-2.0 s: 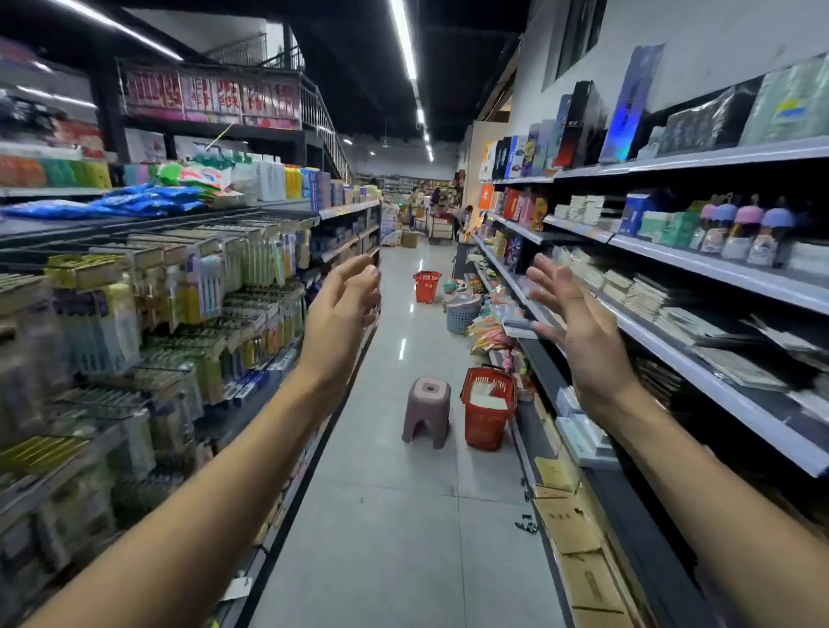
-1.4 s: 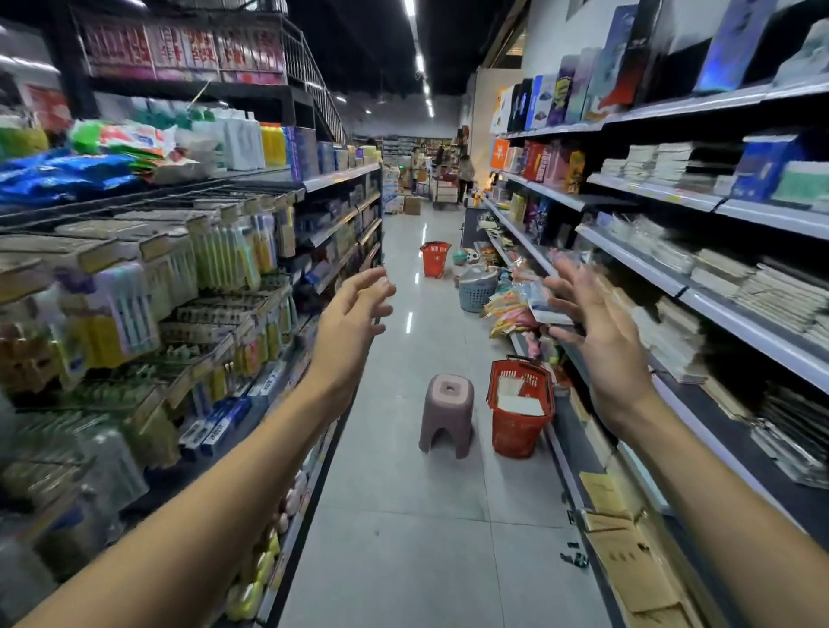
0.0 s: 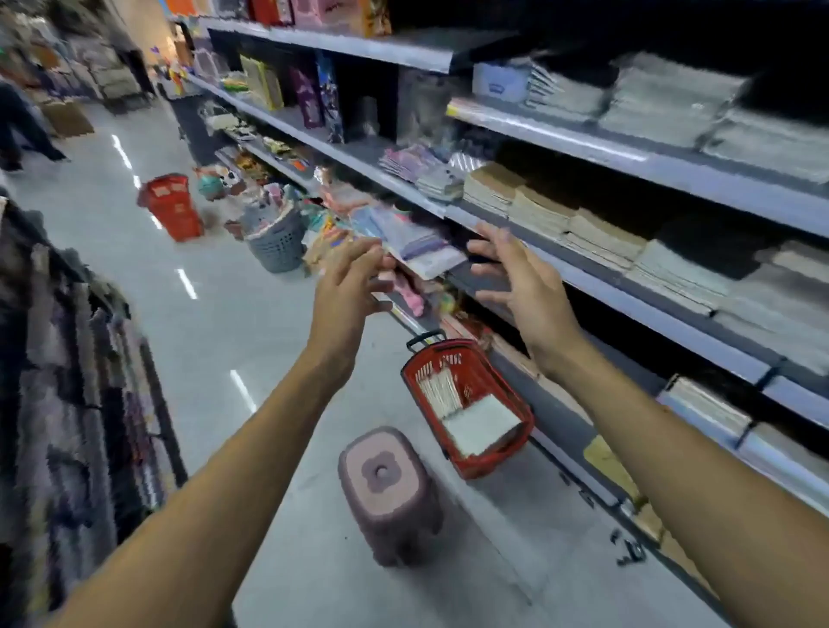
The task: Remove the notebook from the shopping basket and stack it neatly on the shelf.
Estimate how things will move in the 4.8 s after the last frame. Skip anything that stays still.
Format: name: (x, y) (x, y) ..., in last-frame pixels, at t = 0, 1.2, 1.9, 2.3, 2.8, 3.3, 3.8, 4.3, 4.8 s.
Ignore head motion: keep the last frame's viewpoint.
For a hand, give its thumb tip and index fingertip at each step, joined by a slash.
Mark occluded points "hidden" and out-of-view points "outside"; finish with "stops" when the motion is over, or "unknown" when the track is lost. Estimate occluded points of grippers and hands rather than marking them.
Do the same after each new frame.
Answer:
white spiral notebook in plastic wrap: (481, 425) (481, 425) (480, 425) (481, 427) (476, 418) (491, 387) (520, 371) (583, 346) (597, 343)
left hand: (377, 251)/(388, 246) (493, 298)/(495, 298) (467, 401)/(469, 397) (459, 413)/(463, 412) (457, 403)/(465, 402) (462, 382)/(474, 381) (487, 364)/(500, 360) (558, 343)/(564, 335) (572, 342)/(577, 338)
right hand: (504, 228)/(473, 223) (522, 334)/(524, 337) (487, 423)/(492, 431) (480, 438)/(477, 435) (481, 429)/(489, 424) (489, 396)/(495, 388) (514, 390)/(521, 385) (589, 359)/(599, 367) (594, 363)/(611, 360)

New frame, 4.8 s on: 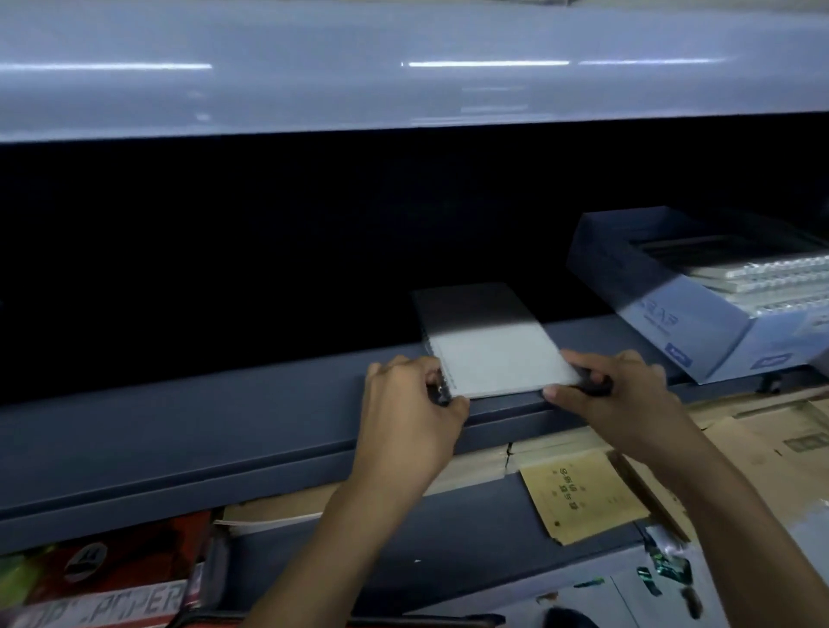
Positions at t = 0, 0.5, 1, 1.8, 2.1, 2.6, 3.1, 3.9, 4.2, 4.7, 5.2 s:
white spiral notebook in plastic wrap: outside outside outside outside outside (520, 581) (520, 408) (499, 344) (491, 325) (486, 314) (486, 314)
left hand: (463, 387)/(463, 368) (464, 371)/(431, 332) (413, 554)/(389, 508) outside outside outside/(406, 616) (460, 488)/(435, 419) (470, 405)/(458, 384) (463, 373)/(448, 345) (436, 486)/(424, 452) outside
right hand: (541, 387)/(550, 351) (560, 361)/(585, 315) (517, 575)/(521, 518) outside outside outside (615, 478)/(599, 434) (584, 387)/(592, 374) (570, 353)/(580, 342) (516, 537)/(524, 515) outside

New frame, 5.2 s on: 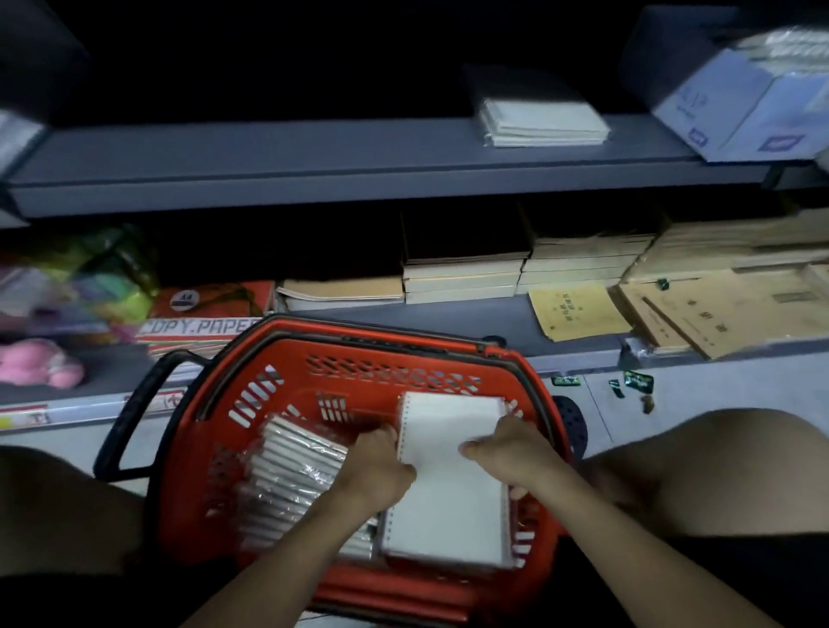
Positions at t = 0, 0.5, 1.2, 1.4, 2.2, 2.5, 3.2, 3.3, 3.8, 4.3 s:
white spiral notebook in plastic wrap: (451, 477) (453, 475) (483, 297) (523, 215) (553, 122) (534, 118) (537, 87) (534, 85) (534, 92) (534, 92)
white spiral notebook in plastic wrap: hidden hidden (446, 447) (446, 447) (446, 447) (446, 447) (446, 447) (446, 447) (446, 447) (451, 479)
left hand: (408, 469)/(400, 459) (406, 468)/(420, 437) (408, 295)/(427, 256) (443, 290)/(441, 225) (500, 143)/(489, 124) (510, 137)/(475, 118) (508, 110)/(499, 102) (507, 107)/(497, 98) (456, 183)/(451, 167) (413, 474)/(393, 446)
right hand: (457, 441)/(483, 447) (491, 473)/(490, 462) (562, 355)/(536, 338) (607, 281)/(590, 244) (623, 157)/(618, 139) (600, 145)/(604, 145) (606, 108)/(610, 109) (603, 105)/(607, 108) (562, 198)/(555, 210) (459, 462)/(509, 456)

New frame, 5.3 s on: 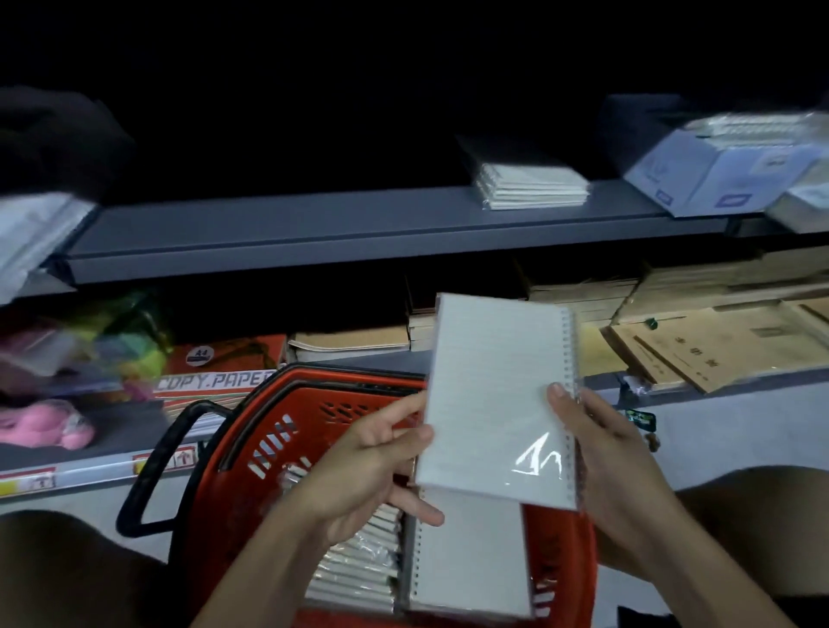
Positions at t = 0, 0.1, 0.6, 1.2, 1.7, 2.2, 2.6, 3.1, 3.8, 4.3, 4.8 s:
white spiral notebook in plastic wrap: (501, 399) (508, 372) (545, 280) (536, 169) (531, 172) (519, 152) stops
white spiral notebook in plastic wrap: (469, 553) (469, 553) (469, 553) (469, 553) (469, 553) (469, 553) (469, 553) (467, 512) (474, 480) (486, 361) (509, 298)
left hand: (438, 430)/(454, 392) (437, 399)/(449, 362) (482, 325)/(484, 285) (512, 167)/(518, 151) (515, 189)/(504, 182) (503, 159)/(493, 157) (478, 199)/(468, 190) (428, 504)/(424, 489) (427, 486)/(437, 459) (420, 393)/(431, 377) (445, 360)/(445, 316)
right hand: (552, 395)/(534, 386) (564, 375)/(542, 356) (611, 329)/(609, 296) (589, 182)/(577, 184) (599, 200)/(607, 195) (587, 160)/(593, 155) (568, 220)/(572, 205) (482, 466)/(488, 467) (496, 425)/(514, 451) (536, 355)/(514, 352) (574, 362)/(579, 311)

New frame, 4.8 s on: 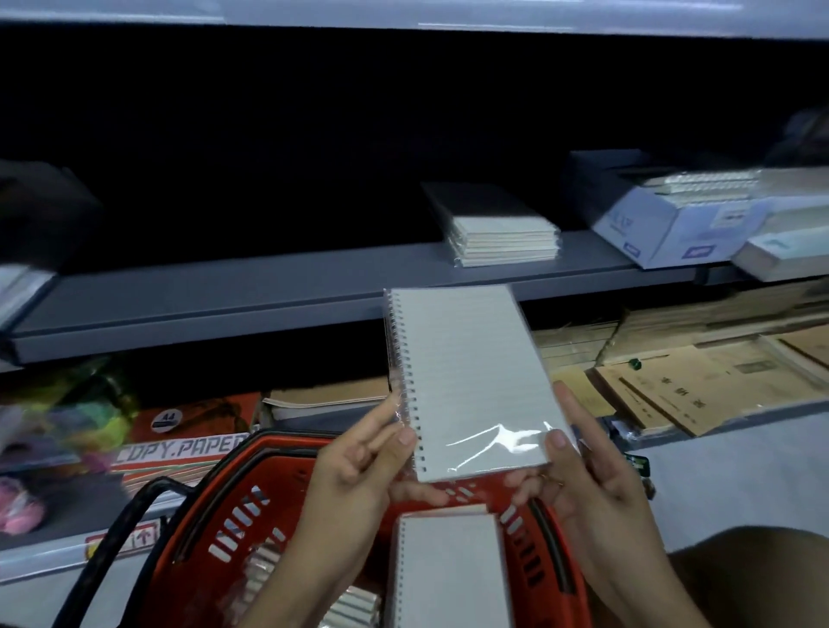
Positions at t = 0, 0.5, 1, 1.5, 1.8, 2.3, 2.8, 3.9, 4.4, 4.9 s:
white spiral notebook in plastic wrap: (474, 381) (501, 359) (506, 219) (501, 212) (493, 196) (488, 201) stops
white spiral notebook in plastic wrap: (448, 572) (448, 572) (448, 572) (448, 572) (448, 572) (448, 572) (454, 609) (478, 463) (495, 343) (522, 300)
left hand: (414, 441)/(414, 390) (440, 438)/(431, 387) (462, 252)/(453, 233) (473, 251)/(461, 235) (477, 219)/(466, 211) (455, 250)/(439, 238) (394, 608)/(390, 592) (415, 493)/(397, 433) (429, 421)/(412, 333) (471, 343)/(458, 294)
right hand: (550, 440)/(553, 380) (563, 438)/(577, 383) (569, 255)/(560, 237) (567, 256)/(568, 250) (554, 224)/(558, 221) (526, 290)/(526, 285) (470, 594)/(502, 576) (535, 448)/(528, 441) (591, 383)/(578, 332) (602, 338)/(590, 305)

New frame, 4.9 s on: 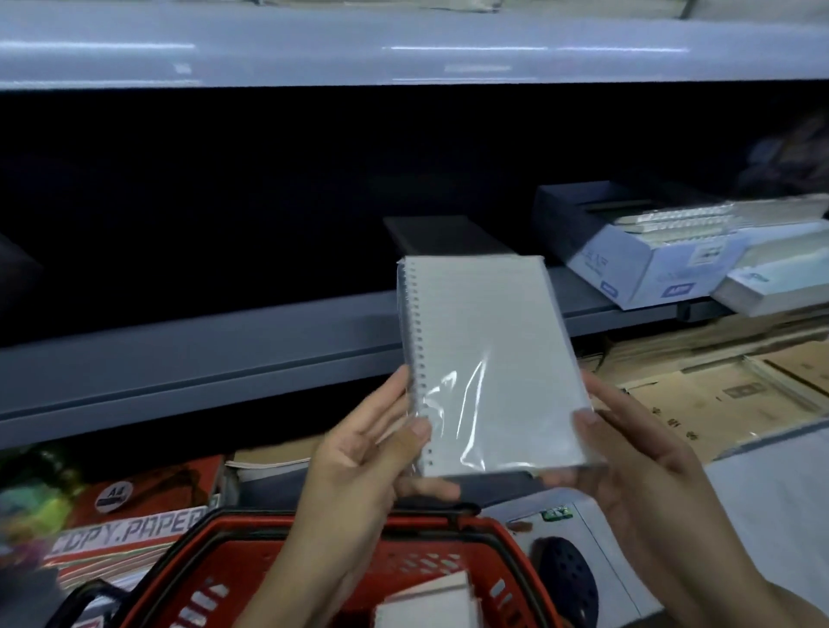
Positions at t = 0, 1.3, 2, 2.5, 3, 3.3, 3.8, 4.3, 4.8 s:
white spiral notebook in plastic wrap: (492, 364) (451, 233) (454, 247) stops
white spiral notebook in plastic wrap: (422, 611) (422, 611) (422, 611) outside outside outside (395, 553) (408, 483) (465, 299)
left hand: (431, 431)/(418, 366) (427, 258)/(415, 244) outside outside outside outside (324, 594)/(334, 528) (335, 568)/(348, 492) (407, 319)/(409, 293)
right hand: (581, 414)/(565, 373) (526, 248)/(548, 242) (458, 594)/(461, 608) outside outside outside (483, 578)/(469, 531) (489, 575)/(493, 484) (545, 327)/(537, 299)

